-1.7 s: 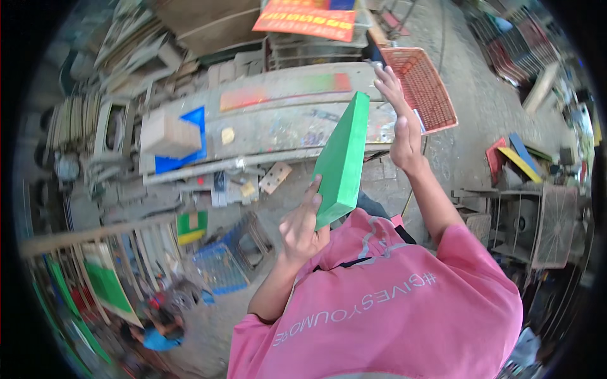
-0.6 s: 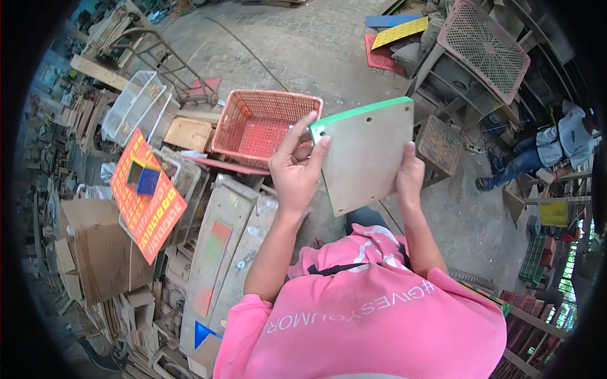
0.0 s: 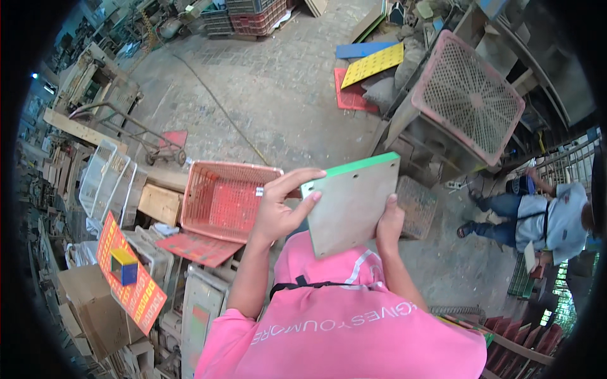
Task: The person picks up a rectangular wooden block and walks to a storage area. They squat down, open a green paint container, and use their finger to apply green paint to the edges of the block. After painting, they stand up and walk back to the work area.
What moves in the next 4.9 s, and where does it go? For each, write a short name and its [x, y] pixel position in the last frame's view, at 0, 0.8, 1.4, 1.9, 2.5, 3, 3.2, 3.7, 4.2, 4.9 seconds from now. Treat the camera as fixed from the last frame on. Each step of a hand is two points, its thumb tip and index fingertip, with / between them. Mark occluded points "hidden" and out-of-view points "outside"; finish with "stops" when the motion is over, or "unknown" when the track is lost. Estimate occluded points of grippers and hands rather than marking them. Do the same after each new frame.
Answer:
green-painted wooden block: [350, 203] [306, 29] outside outside outside outside outside outside outside [491, 23]
left hand: [316, 195]/[320, 174] outside outside outside outside outside outside outside outside [498, 21]/[499, 22]
right hand: [394, 194]/[380, 214] [325, 17]/[315, 33] outside outside outside outside outside outside outside [494, 31]/[490, 32]

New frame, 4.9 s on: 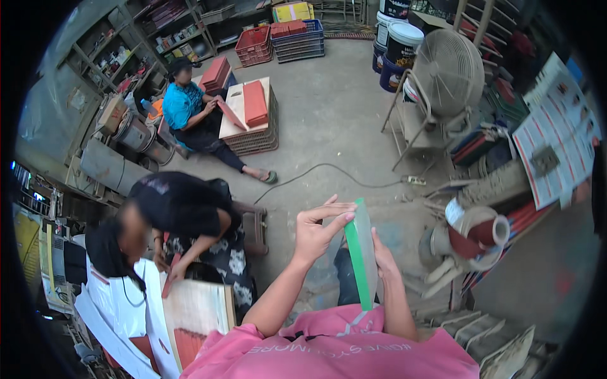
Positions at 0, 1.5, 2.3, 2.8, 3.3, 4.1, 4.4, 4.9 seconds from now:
green-painted wooden block: [361, 254] [316, 19] [245, 9] [211, 17] [190, 29] [183, 45] [186, 49] [187, 50]
left hand: [349, 216]/[352, 206] [312, 10]/[309, 12] [246, 9]/[244, 12] [212, 17]/[211, 18] [191, 28]/[190, 30] [183, 46]/[182, 46] [185, 51]/[185, 50] [186, 52]/[186, 51]
right hand: [373, 226]/[354, 234] [325, 19]/[319, 28] [308, 43]/[312, 45] [258, 32]/[260, 32] [225, 44]/[228, 45] [203, 48]/[203, 46] stops

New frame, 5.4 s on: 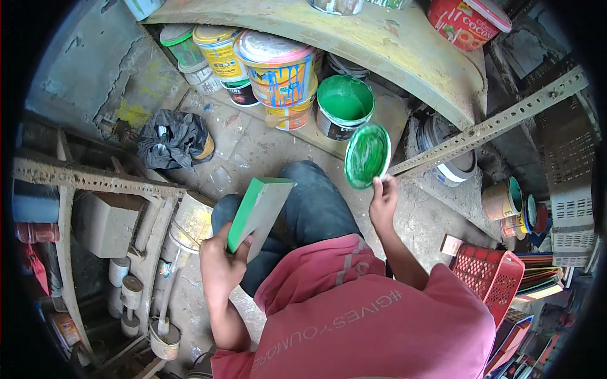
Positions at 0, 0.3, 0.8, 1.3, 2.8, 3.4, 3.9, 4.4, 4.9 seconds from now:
round paint container lid: [367, 155] [373, 166] [380, 157] [381, 157] [368, 155] stops
left hand: [248, 238]/[244, 229] [243, 235]/[237, 227] [243, 240]/[238, 231] [246, 238]/[241, 228] [256, 249]/[252, 232] [254, 249]/[250, 231] [254, 242]/[251, 234] [260, 242]/[255, 232] [256, 252]/[251, 235]
right hand: [374, 179]/[376, 178] [372, 181]/[373, 182] [381, 168]/[384, 170] [375, 169]/[382, 172] [351, 113]/[347, 109] [344, 106]/[345, 103] [351, 94]/[341, 98] [347, 107]/[349, 108] [339, 115]/[337, 110]

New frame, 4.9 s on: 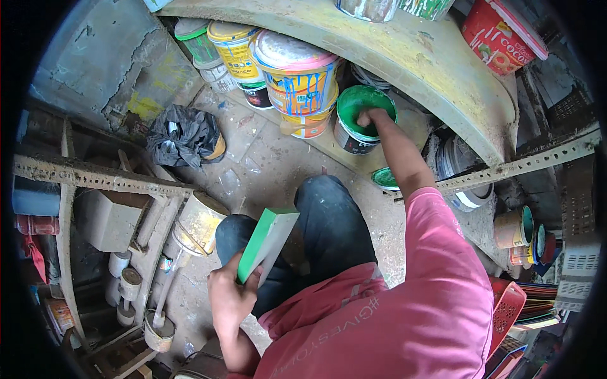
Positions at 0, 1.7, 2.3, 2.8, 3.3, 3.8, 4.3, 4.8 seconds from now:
green-painted wooden block: [267, 244] [266, 243] [271, 237] [269, 236] [269, 232] [269, 233] [269, 230] [274, 228]
left hand: [257, 271]/[253, 254] [258, 270]/[255, 251] [260, 264]/[257, 250] [260, 262]/[256, 252] [260, 257]/[256, 247] [261, 257]/[256, 248] [259, 254]/[255, 244] [261, 254]/[261, 236]
right hand: [359, 124]/[357, 118] [365, 138]/[369, 141] [377, 124]/[379, 125] [379, 101]/[370, 111] [361, 129]/[371, 139] [365, 128]/[375, 129] [368, 129]/[380, 125] [399, 123]/[383, 116]

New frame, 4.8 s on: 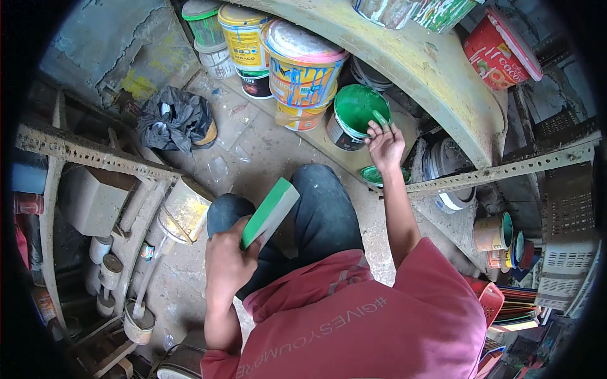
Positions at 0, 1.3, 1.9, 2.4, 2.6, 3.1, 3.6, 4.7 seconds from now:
green-painted wooden block: [270, 214] [304, 188] [313, 189] [315, 191] [312, 190] [314, 191] [313, 197] [277, 189]
left hand: [257, 241]/[257, 222] [265, 239]/[269, 194] [270, 245]/[276, 193] [271, 247]/[277, 197] [269, 246]/[275, 196] [269, 249]/[276, 197] [268, 254]/[275, 204] [253, 222]/[254, 198]
right hand: [392, 124]/[376, 116] [346, 227]/[376, 181] [354, 226]/[381, 178] [357, 232]/[385, 182] [370, 233]/[399, 182] [349, 236]/[378, 183] [362, 241]/[387, 192] [352, 168]/[352, 144]

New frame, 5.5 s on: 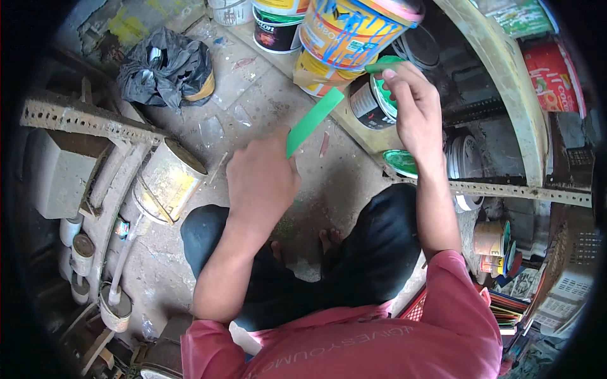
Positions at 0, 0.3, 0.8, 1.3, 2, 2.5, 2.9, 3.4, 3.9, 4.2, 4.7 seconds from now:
green-painted wooden block: [309, 124] [299, 119] [295, 121] [286, 118] [287, 120] [292, 121] [293, 122] [290, 121] [314, 164] [321, 172] [324, 179]
left hand: [287, 155]/[284, 132] [273, 155]/[274, 130] [269, 167]/[267, 130] [260, 165]/[257, 131] [262, 157]/[262, 129] [265, 158]/[266, 128] [265, 160]/[267, 130] [265, 162]/[264, 132] [296, 182]/[291, 157] [301, 191]/[298, 167] [306, 194]/[303, 170]
right hand: [386, 77]/[381, 80] [364, 104]/[366, 84] [350, 112]/[353, 90] [354, 107]/[353, 86] [378, 104]/[361, 81] [347, 127]/[343, 94] [353, 122]/[349, 90] [349, 108]/[367, 70] [330, 134]/[394, 46] [337, 132]/[401, 46] [364, 95]/[418, 51]

